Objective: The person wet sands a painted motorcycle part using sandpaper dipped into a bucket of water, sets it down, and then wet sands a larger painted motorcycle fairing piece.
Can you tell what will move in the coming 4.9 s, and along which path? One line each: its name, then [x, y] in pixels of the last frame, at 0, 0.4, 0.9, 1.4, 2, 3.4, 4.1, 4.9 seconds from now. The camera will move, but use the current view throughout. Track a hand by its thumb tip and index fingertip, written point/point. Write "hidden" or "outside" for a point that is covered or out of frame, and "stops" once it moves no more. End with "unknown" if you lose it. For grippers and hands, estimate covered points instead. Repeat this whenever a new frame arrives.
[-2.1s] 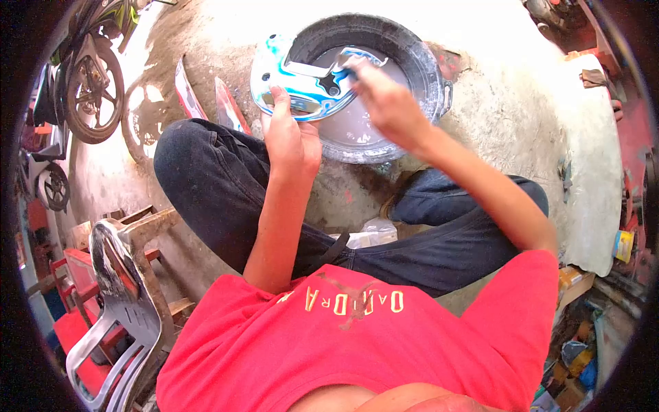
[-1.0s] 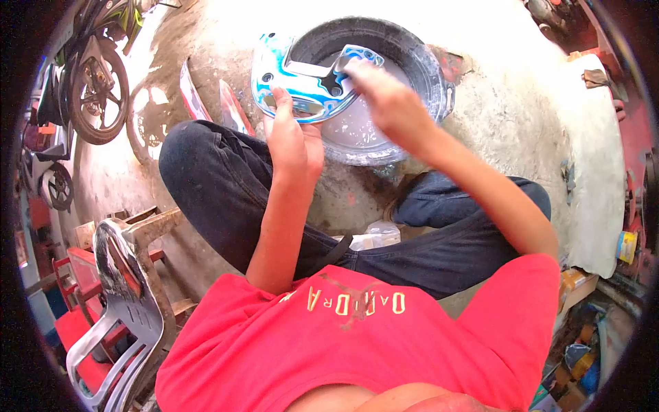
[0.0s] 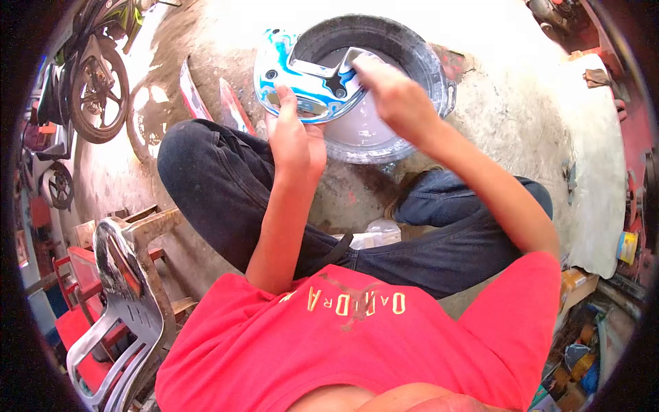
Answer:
dark sandpaper piece: [353, 58] [356, 56] [332, 72] [330, 72] [344, 62] [365, 49] [360, 61] [390, 80]
left hand: [279, 85]/[281, 73] [278, 84]/[282, 72] [278, 84]/[283, 72] [281, 85]/[281, 71] [283, 86]/[282, 74] [275, 88]/[282, 72] [276, 87]/[285, 72] [265, 91]/[274, 76]
right hand: [371, 87]/[356, 63] [367, 85]/[359, 62] [358, 103]/[342, 77] [356, 105]/[338, 77] [362, 95]/[348, 68] [384, 78]/[368, 55] [378, 91]/[358, 65] [390, 71]/[386, 75]

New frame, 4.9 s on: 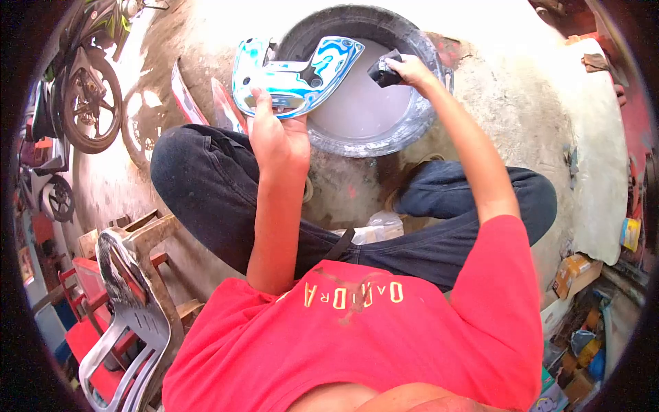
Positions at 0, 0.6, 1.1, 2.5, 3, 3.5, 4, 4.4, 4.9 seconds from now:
blue and white painted motorcycle part: [289, 80] [293, 83] [297, 79] [305, 78] stops
dark sandpaper piece: [385, 70] [360, 113] [377, 30] [330, 69] [327, 64] [341, 51] [337, 62] [359, 37] [335, 69]
left hand: [254, 90]/[263, 74] [263, 88]/[260, 78] [266, 83]/[273, 71] [271, 81]/[278, 66] [275, 84]/[253, 69] [274, 82]/[280, 69] stops
right hand: [384, 61]/[380, 65] [360, 111]/[362, 107] [368, 31]/[370, 32] [348, 87]/[331, 61] [350, 98]/[327, 75] [359, 79]/[346, 56] [357, 83]/[342, 60] [369, 67]/[354, 43] [347, 105]/[324, 82]

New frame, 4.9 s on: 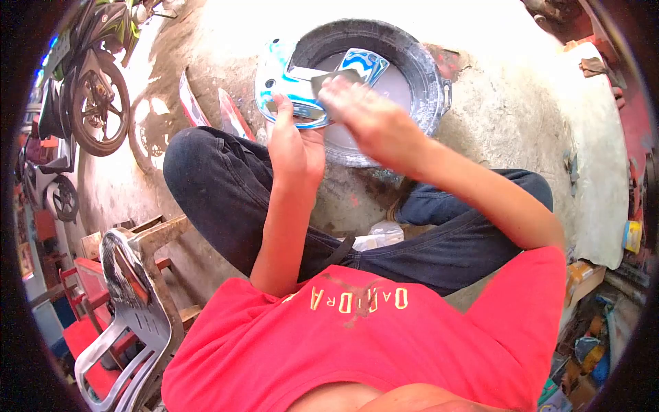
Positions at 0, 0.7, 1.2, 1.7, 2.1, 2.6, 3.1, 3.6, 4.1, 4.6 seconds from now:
dark sandpaper piece: [336, 81] [325, 93] [354, 54] [334, 82] [380, 47] [399, 37] [351, 67] [353, 68] [334, 81] [337, 90]
right hand: [347, 115]/[326, 93] [345, 126]/[322, 108] [368, 89]/[347, 67] [349, 116]/[333, 95] [384, 38]/[374, 38] [391, 34]/[388, 29] [366, 82]/[353, 58] [356, 93]/[354, 67] [346, 109]/[335, 77] [344, 116]/[337, 83]

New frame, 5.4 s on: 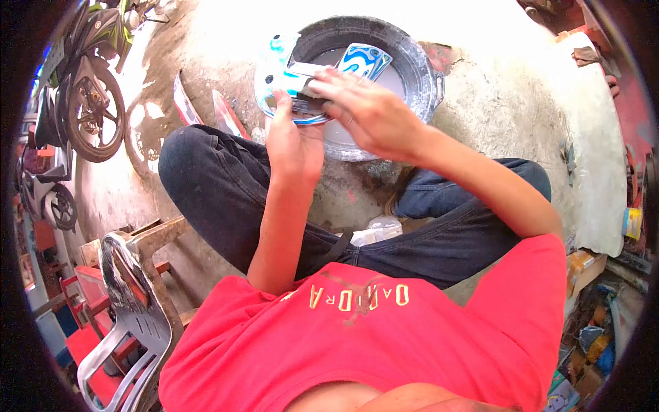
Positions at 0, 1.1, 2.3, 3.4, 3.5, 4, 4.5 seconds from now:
blue and white painted motorcycle part: [310, 84] [305, 86] [301, 90] [293, 88] [294, 87] [296, 85] [308, 86]
dark sandpaper piece: [312, 89] [320, 64] [343, 59] [321, 85] [314, 94] [370, 38] [390, 41]
left hand: [277, 92]/[286, 76] [271, 90]/[276, 75] [270, 95]/[275, 79] [263, 94]/[268, 79] [263, 93]/[268, 78] [260, 93]/[269, 76] [272, 90]/[282, 74]
right hand: [330, 115]/[318, 83] [342, 91]/[327, 65] [364, 77]/[343, 58] [355, 100]/[333, 84] [354, 106]/[328, 89] [384, 39]/[376, 38] [380, 33]/[378, 27]

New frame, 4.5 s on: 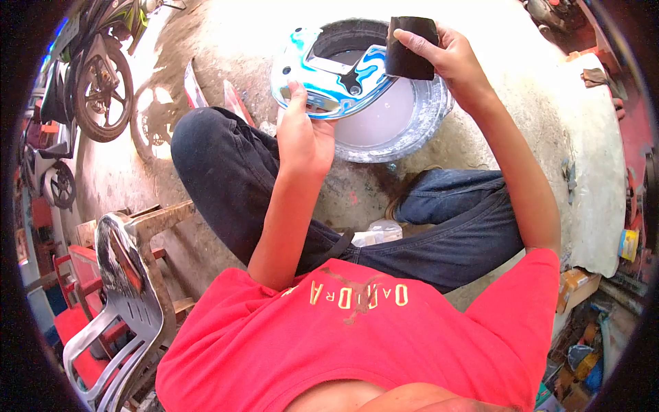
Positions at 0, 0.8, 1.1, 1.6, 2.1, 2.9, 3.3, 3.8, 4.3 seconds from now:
blue and white painted motorcycle part: [327, 82] [347, 74] [344, 73] [334, 77] [331, 77] stops
dark sandpaper piece: [411, 47] [370, 89] [364, 81] [386, 49] [345, 84] [381, 54] [381, 57] [352, 72] [389, 57]
left hand: [292, 82]/[302, 69] [324, 73]/[335, 58] [316, 72]/[327, 58] [300, 78]/[307, 66] stops
right hand: [403, 39]/[400, 32] [386, 107]/[367, 86] [378, 107]/[364, 81] [386, 70]/[374, 50] [359, 105]/[341, 82] [387, 71]/[376, 52] [384, 78]/[370, 58] [371, 92]/[352, 73] [387, 78]/[376, 59]

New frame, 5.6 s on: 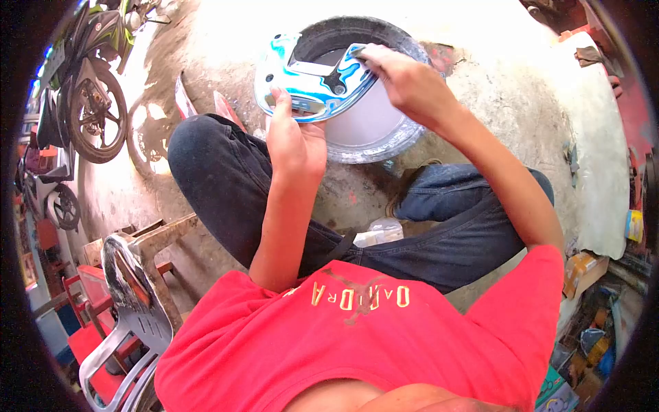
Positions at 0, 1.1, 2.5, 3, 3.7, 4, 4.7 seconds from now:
blue and white painted motorcycle part: [312, 85] [308, 83] [306, 82] [305, 81] [316, 85] [328, 81] [314, 98]
dark sandpaper piece: [362, 54] [365, 51] [364, 52] [320, 91] [347, 81] [398, 24] [304, 47]
left hand: [276, 89]/[282, 75] [271, 86]/[279, 67] [270, 85]/[273, 68] [271, 88]/[276, 71] [286, 85]/[294, 71] [310, 75]/[317, 65] [317, 99]/[318, 91]
right hand: [381, 75]/[362, 56] [382, 71]/[366, 52] [378, 75]/[357, 53] [354, 111]/[324, 96] [372, 95]/[347, 74] [398, 30]/[400, 30] [339, 63]/[306, 47]

